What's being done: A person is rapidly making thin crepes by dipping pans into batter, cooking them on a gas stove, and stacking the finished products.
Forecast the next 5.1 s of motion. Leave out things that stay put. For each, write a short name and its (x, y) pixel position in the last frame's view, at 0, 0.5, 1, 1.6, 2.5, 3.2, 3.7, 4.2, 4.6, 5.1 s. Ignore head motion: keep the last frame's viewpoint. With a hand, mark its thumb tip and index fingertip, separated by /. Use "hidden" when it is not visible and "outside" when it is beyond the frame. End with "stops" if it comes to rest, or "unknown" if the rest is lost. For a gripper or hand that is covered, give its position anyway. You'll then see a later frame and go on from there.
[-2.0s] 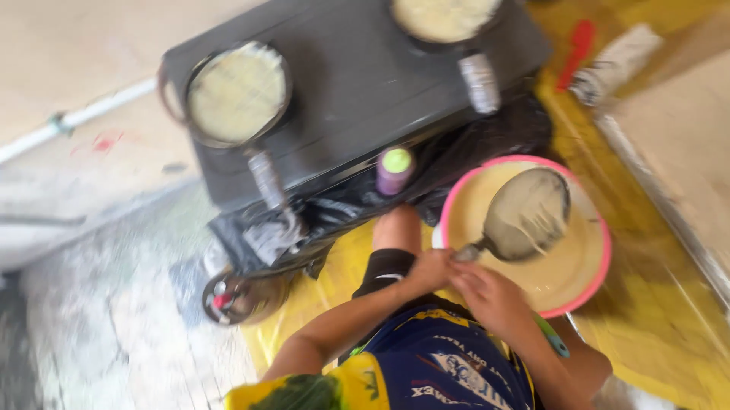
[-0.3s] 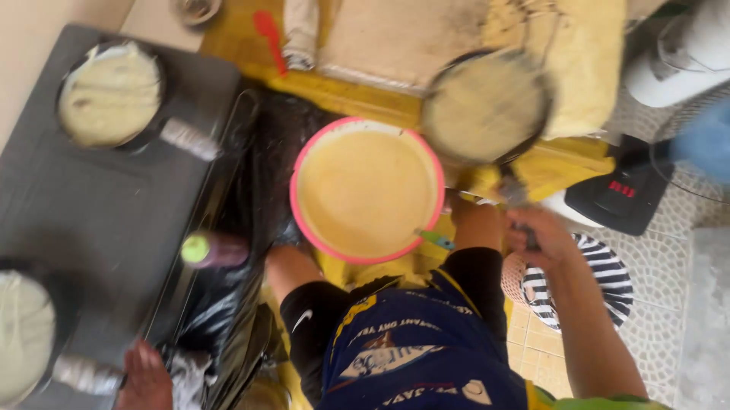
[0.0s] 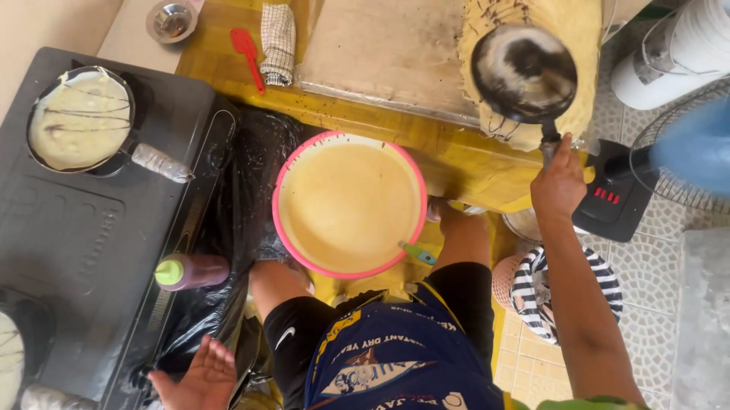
black crepe pan with wrapped handle: (525, 73) (445, 67) (250, 101) outside outside outside (289, 236) (337, 220) (208, 211) (46, 279)
purple squeeze bottle with green cap: (193, 272) (193, 272) (193, 272) (193, 272) (193, 272) (200, 262) (338, 249) (392, 203) (309, 176) (247, 223)
thin crepe with chocolate lines: (488, 109) (526, 84) (526, 84) (524, 91) stops
left hand: (143, 378)/(206, 340) (303, 282)/(316, 270) (337, 231)/(327, 228) (495, 62)/(483, 51) (493, 62)/(474, 49) outside (298, 323)/(303, 334) (339, 298)/(337, 309) (252, 321)/(253, 337) (195, 377)/(195, 375)
right hand: (548, 172)/(572, 136) (462, 190)/(475, 168) (384, 195)/(386, 195) (522, 50)/(526, 60) (535, 97)/(539, 78) (201, 300)/(201, 239) (332, 281)/(332, 229) (391, 233)/(403, 198) (300, 209)/(308, 162) (222, 284)/(225, 231)

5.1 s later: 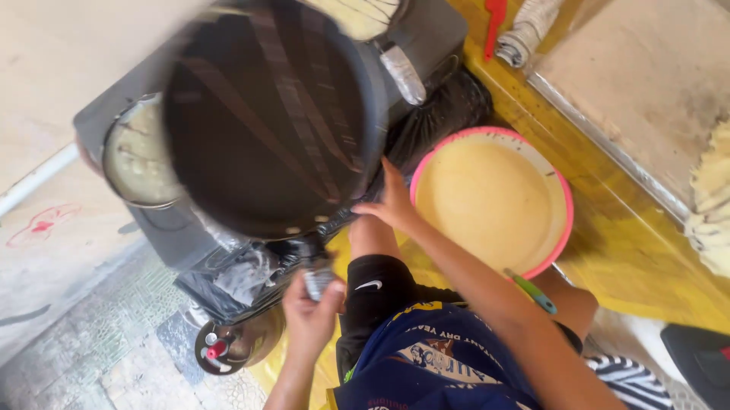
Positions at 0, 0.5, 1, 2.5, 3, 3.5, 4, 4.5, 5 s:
black crepe pan with wrapped handle: (271, 117) (465, 190) (495, 176) (551, 208) (568, 199) (578, 205) (554, 193) (545, 200) (487, 189)
purple squeeze bottle with green cap: (430, 171) (355, 173) stops
ladle with green handle: (529, 290) (536, 261) (608, 247) (599, 216) (648, 215) (647, 216) (539, 262) (527, 280) (536, 293)
left hand: (341, 278)/(334, 274) (427, 261)/(411, 277) (434, 224)/(409, 227) (500, 226)/(480, 245) (487, 265)/(471, 270) (489, 266)/(472, 270) (449, 235)/(426, 234) (455, 235)/(433, 238) (445, 257)/(436, 262)
right hand: (358, 206)/(384, 162) (548, 277)/(547, 279) (666, 290)/(658, 269) (645, 285)/(650, 256) (685, 297)/(698, 267) (687, 301)/(700, 270) (569, 302)/(566, 281) (539, 302)/(533, 281) (493, 181)/(504, 192)

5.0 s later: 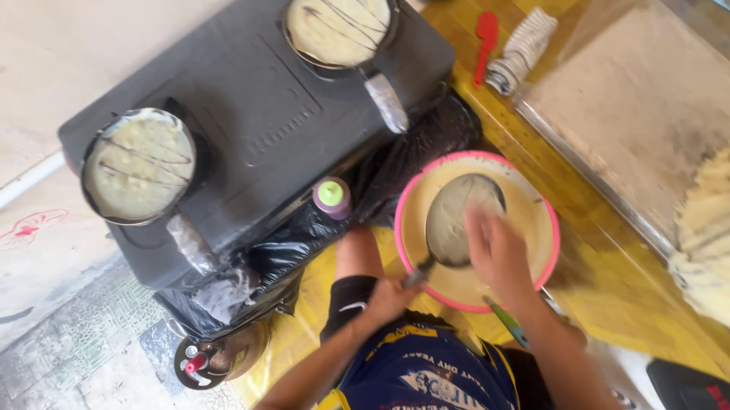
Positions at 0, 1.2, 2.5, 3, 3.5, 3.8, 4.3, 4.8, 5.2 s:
black crepe pan with wrapped handle: (465, 220) (343, 24) (339, 38) stops
black crepe pan with wrapped handle: (339, 25) (607, 208) (523, 134) (203, 179) (448, 233) (493, 261) (419, 189) (156, 158) (439, 206)
purple squeeze bottle with green cap: (333, 198) (333, 198) (333, 198) (334, 199) (494, 295) (556, 336) (534, 225) (334, 202) (334, 201)
ladle with green handle: (505, 319) (505, 319) (505, 319) (505, 319) (505, 319) (505, 319) (505, 319) (505, 319) (501, 305)
thin crepe with chocolate lines: (339, 25) (595, 206) outside stops
left hand: (423, 285)/(415, 289) (376, 81)/(385, 96) (541, 323)/(528, 271) (275, 306)/(271, 315) (405, 308)/(395, 313) (444, 325)/(431, 328) (386, 298)/(374, 306) (287, 322)/(277, 304) (390, 300)/(372, 300)
right hand: (467, 216)/(479, 227) (623, 337)/(582, 306) (527, 283)/(491, 280) (320, 222)/(348, 177) (468, 311)/(494, 271) (522, 335)/(553, 313) (503, 227)/(540, 198) (327, 233)/(356, 181) (514, 316)/(520, 325)

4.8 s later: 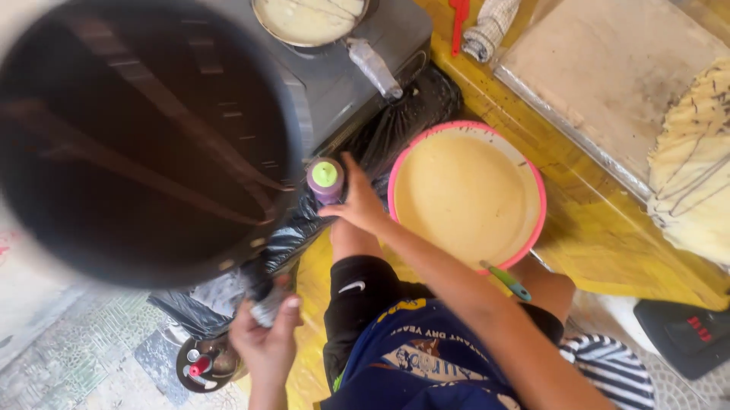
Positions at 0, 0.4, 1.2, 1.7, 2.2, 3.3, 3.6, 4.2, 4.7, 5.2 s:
black crepe pan with wrapped handle: (143, 139) (430, 172) (473, 170) (457, 156) (485, 127) (543, 192) (491, 180) (486, 186) (477, 182) (480, 192)
ladle with green handle: (505, 280) (497, 265) (557, 232) (571, 178) (577, 201) (589, 198) (603, 204) (510, 257) (501, 267) (507, 273)
left hand: (296, 296)/(283, 282) (392, 270)/(374, 273) (428, 217)/(409, 232) (417, 205)/(414, 229) (449, 229)/(443, 241) (468, 274)/(460, 282) (442, 243)/(428, 249) (423, 235)/(408, 238) (413, 241)/(400, 243) (373, 234)/(368, 236)
right hand: (323, 213)/(346, 158) (510, 276)/(517, 284) (606, 271)/(605, 253) (618, 238)/(618, 215) (644, 264)/(638, 244) (630, 266)/(641, 240) (636, 269)/(645, 249) (531, 287)/(530, 282) (495, 277)/(509, 270) (182, 214)/(197, 228)

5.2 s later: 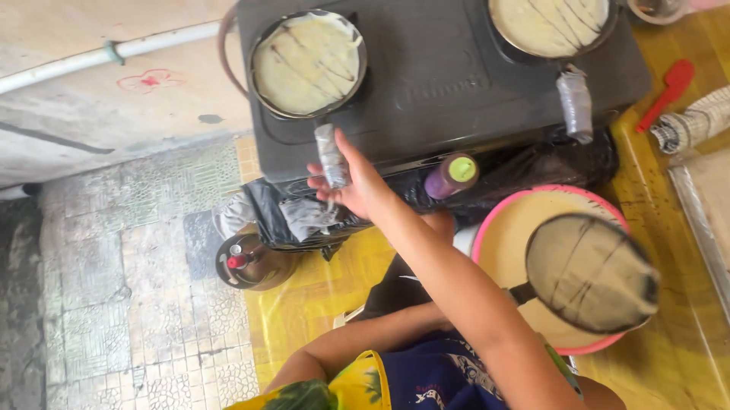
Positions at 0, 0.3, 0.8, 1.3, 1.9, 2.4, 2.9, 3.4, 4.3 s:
black crepe pan with wrapped handle: (308, 65) (320, 24) (604, 129) (675, 285) outside outside outside outside (517, 165)
black crepe pan with wrapped handle: (591, 273) (543, 160) (314, 78) (303, 76) stops
ladle with green handle: (552, 358) (554, 363) (558, 373) stops
thin crepe with chocolate lines: (308, 65) (318, 24) (602, 134) (685, 289) outside outside outside outside outside
left hand: (459, 248)/(450, 247) (434, 236)/(433, 233) (325, 159)/(330, 177) (352, 187)/(326, 179) (563, 107)/(558, 120) (536, 116)/(538, 128) (580, 163)/(568, 195) (642, 366)/(644, 317) (467, 293)/(463, 287)
right hand: (334, 139)/(324, 156) (354, 137)/(340, 140) (602, 307)/(569, 285) outside/(603, 400) outside outside outside (594, 374)/(647, 376) outside

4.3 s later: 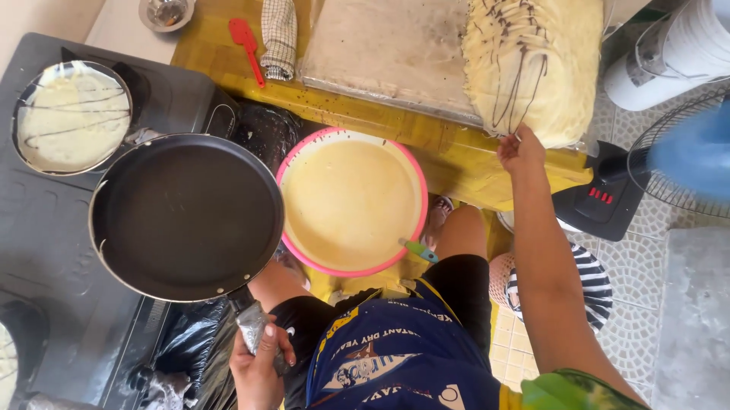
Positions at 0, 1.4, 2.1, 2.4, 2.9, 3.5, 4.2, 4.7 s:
black crepe pan with wrapped handle: (186, 216) outside outside outside (141, 132) (154, 280) (369, 213) (217, 178)
purple squeeze bottle with green cap: (191, 266) (191, 266) (191, 266) (191, 266) (191, 266) (257, 199) (414, 231) (324, 179)
thin crepe with chocolate lines: (534, 91) (528, 98) (532, 106) stops
left hand: (270, 326)/(272, 320) (494, 81)/(485, 67) (521, 65)/(511, 48) (509, 61)/(494, 50) (297, 255)/(277, 250) (229, 364)/(234, 375) (356, 288)/(357, 300) (265, 299)/(263, 312)
right hand: (519, 124)/(516, 130) (528, 75)/(528, 64) (567, 77)/(567, 61) (580, 82)/(588, 69) (353, 234)/(333, 220) (259, 210)/(257, 195) (412, 249)/(422, 218) (322, 197)/(335, 152)

